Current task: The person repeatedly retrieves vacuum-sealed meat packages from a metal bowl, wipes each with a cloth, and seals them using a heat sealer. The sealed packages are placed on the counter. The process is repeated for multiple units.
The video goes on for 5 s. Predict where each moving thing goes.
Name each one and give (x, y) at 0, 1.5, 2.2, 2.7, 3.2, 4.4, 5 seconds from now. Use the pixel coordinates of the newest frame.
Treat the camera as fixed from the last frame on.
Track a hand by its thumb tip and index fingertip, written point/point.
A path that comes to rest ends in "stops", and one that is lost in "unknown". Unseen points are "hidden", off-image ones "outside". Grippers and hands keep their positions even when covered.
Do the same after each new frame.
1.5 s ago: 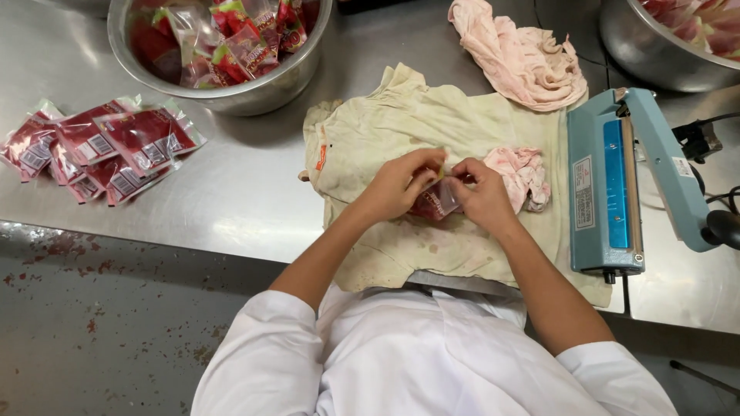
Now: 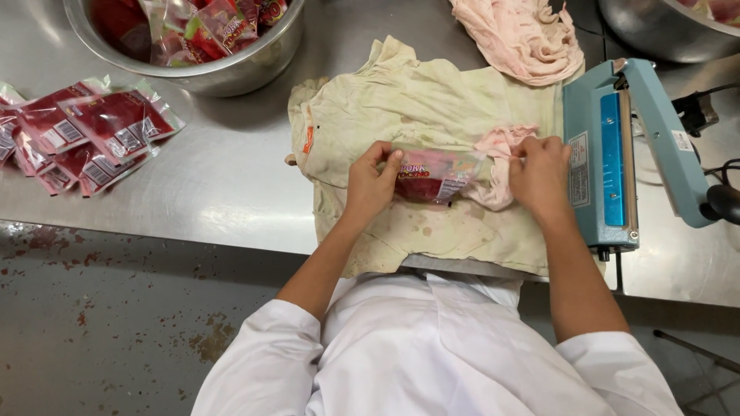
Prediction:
red meat pouch: (437, 177) (420, 181) (399, 171) (420, 183) (422, 181) (476, 191) (513, 200)
small pink wiping cloth: (501, 164) (476, 170) (410, 185) (479, 186) (536, 159) stops
left hand: (398, 153)/(400, 153) (395, 162)/(397, 163) (396, 165)/(395, 167) (395, 166)/(397, 168) (389, 160)/(393, 153) (448, 178)/(463, 175) (473, 195)/(459, 177)
right hand: (514, 163)/(521, 158) (464, 207)/(470, 145) (436, 186)/(432, 181) (510, 190)/(495, 176) (465, 171)/(459, 169) (503, 176)/(501, 180) (539, 194)/(535, 198)

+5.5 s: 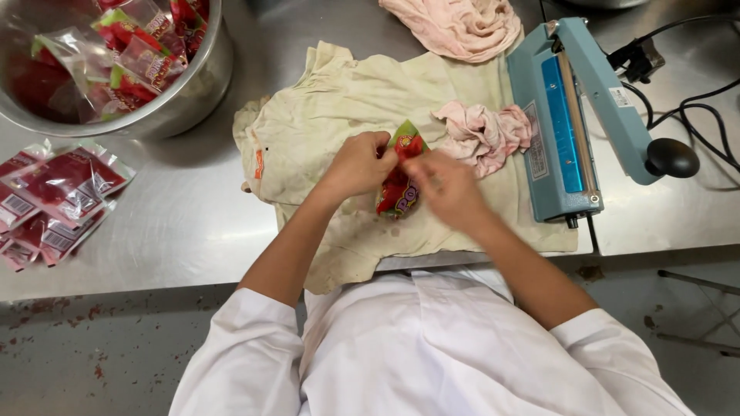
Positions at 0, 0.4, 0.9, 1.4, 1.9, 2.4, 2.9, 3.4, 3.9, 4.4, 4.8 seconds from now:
red meat pouch: (400, 179) (397, 168) (399, 167) (398, 158) (390, 152) (423, 164) (414, 157) (409, 169) (436, 151) (549, 178) (541, 123)
small pink wiping cloth: (483, 135) (432, 145) (418, 146) (411, 201) (485, 167) stops
left hand: (396, 153)/(387, 164) (394, 143)/(397, 137) (388, 145)/(401, 149) (375, 139)/(380, 150) (359, 142)/(361, 142) (395, 150)/(400, 145) (370, 147)/(372, 149) (372, 165)/(372, 165) (397, 153)/(406, 133) (519, 183)/(514, 167) (531, 120)/(503, 111)
right hand: (413, 169)/(411, 166) (424, 148)/(432, 123) (416, 135)/(429, 117) (421, 220)/(410, 196) (407, 172)/(415, 170) (439, 170)/(448, 169) (460, 146)/(466, 164) (439, 156)/(452, 130) (466, 148)/(475, 153) (609, 174)/(616, 189) (607, 117)/(607, 117)

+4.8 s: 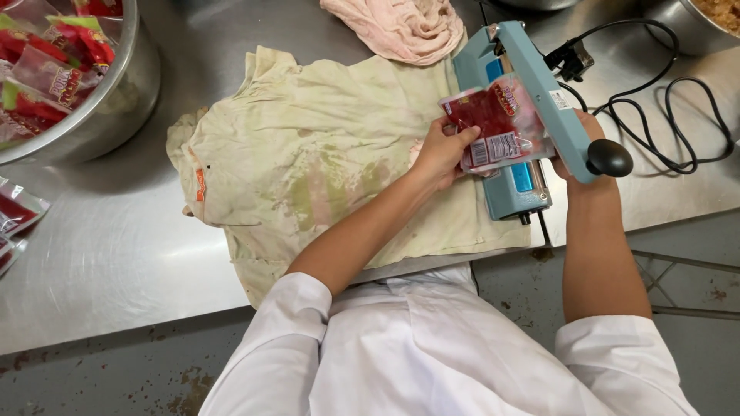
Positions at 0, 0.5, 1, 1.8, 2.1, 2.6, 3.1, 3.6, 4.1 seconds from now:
red meat pouch: (495, 125) (498, 121) (494, 118) (492, 110) (490, 111) (491, 114) (490, 113) (484, 111) (338, 191)
small pink wiping cloth: (417, 154) (417, 154) (417, 154) (417, 154) (417, 154) (417, 154) (417, 154) (417, 154) (432, 170)
left hand: (486, 124)/(458, 115) (488, 125)/(462, 113) (480, 120)/(462, 109) (485, 103)/(474, 98) (483, 108)/(471, 104) (482, 107)/(471, 104) (477, 108)/(471, 101) (470, 105)/(459, 97) (308, 183)/(281, 168)
right hand: (553, 117)/(553, 116) (541, 98)/(538, 99) (587, 129)/(592, 114) (566, 152)/(570, 140) (570, 147)/(571, 141) (571, 153)/(567, 156) (569, 157)/(565, 160) (602, 123)/(589, 122) (414, 169)/(422, 143)

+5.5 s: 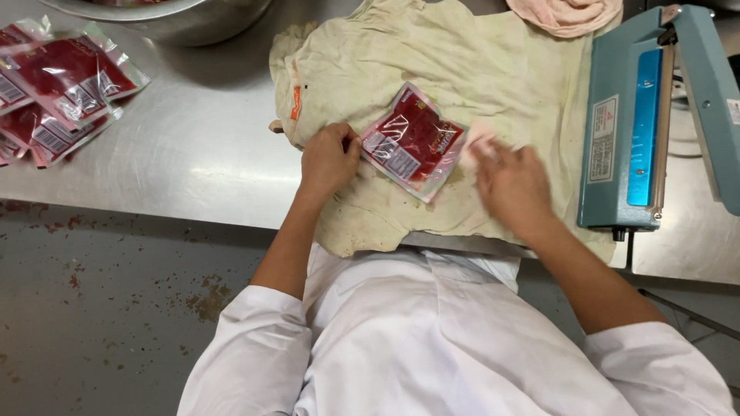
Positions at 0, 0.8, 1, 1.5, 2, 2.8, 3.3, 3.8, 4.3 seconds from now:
red meat pouch: (413, 141) (409, 133) (412, 134) (417, 130) (415, 129) (414, 129) (414, 128) (419, 138) (438, 141)
small pink wiping cloth: (481, 146) (459, 147) (495, 133) (496, 151) (457, 179) (459, 177) (450, 182) (485, 160) (494, 162)
left hand: (358, 145)/(355, 143) (432, 205)/(420, 193) (431, 201)/(422, 186) (421, 188)/(421, 184) (424, 170)/(414, 177) (420, 172)/(414, 178) (425, 172)/(417, 179) (432, 213)/(434, 206) (443, 138)/(455, 107)
right hand: (478, 174)/(468, 153) (472, 176)/(456, 155) (499, 161)/(492, 139) (489, 174)/(500, 161) (455, 206)/(443, 183) (452, 201)/(442, 173) (446, 209)/(440, 179) (483, 179)/(497, 158) (501, 180)/(503, 157)

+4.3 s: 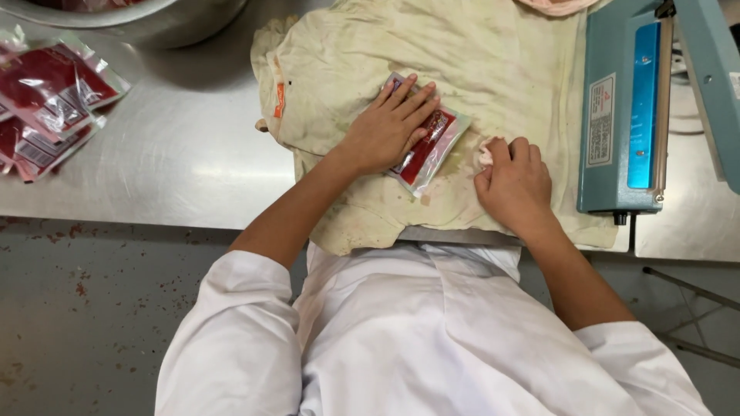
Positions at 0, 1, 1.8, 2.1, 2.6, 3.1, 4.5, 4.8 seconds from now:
red meat pouch: (425, 136) (424, 135) (395, 131) (396, 130) (387, 140) (431, 79) (356, 141) (81, 114)
small pink wiping cloth: (486, 154) (446, 181) (437, 146) (447, 112) (383, 87) (516, 61) (415, 134) (444, 169)
left hand: (429, 132)/(441, 99) (428, 128)/(439, 93) (394, 215)/(412, 193) (376, 190)/(390, 172) (348, 143)/(342, 149) (395, 110)/(411, 93) (303, 146)/(306, 148) (4, 87)/(10, 94)
right hand: (492, 172)/(493, 148) (439, 206)/(421, 196) (438, 189)/(418, 165) (445, 143)/(429, 123) (391, 115)/(374, 102) (510, 82)/(505, 56) (419, 177)/(412, 143) (447, 180)/(444, 147)

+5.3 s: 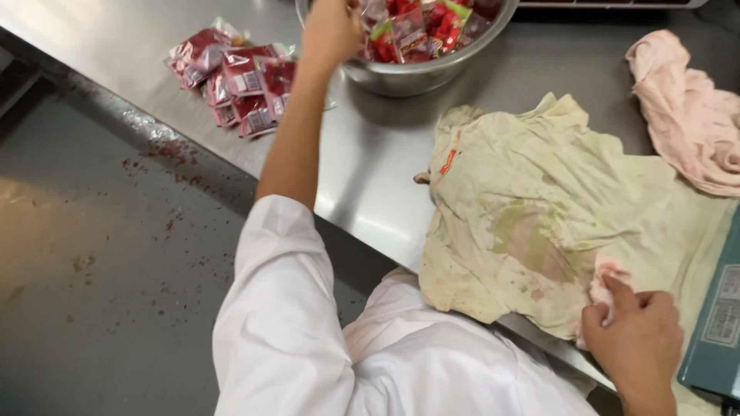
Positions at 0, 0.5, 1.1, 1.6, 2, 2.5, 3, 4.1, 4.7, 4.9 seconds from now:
small pink wiping cloth: (605, 289) (603, 282) (606, 275) (606, 277) (608, 278) (610, 283) (620, 330) (620, 330) (620, 330) (600, 313)
red meat pouch: hidden hidden hidden hidden hidden (418, 2) (492, 8) (535, 254) (525, 257) (527, 251)
left hand: (352, 11)/(350, 16) (433, 26)/(423, 39) (408, 10)/outside (389, 35)/(377, 8) (376, 13)/outside (415, 5)/outside outside (508, 223)/(509, 228) (484, 227)/(484, 234) (489, 224)/(492, 214)
right hand: (601, 306)/(605, 273) (593, 304)/(608, 276) (592, 300)/(609, 273) (592, 301)/(609, 273) (591, 300)/(608, 273) (591, 305)/(609, 277) (615, 231)/(619, 207) (593, 274)/(591, 272) (582, 275)/(580, 277) (599, 283)/(606, 276)

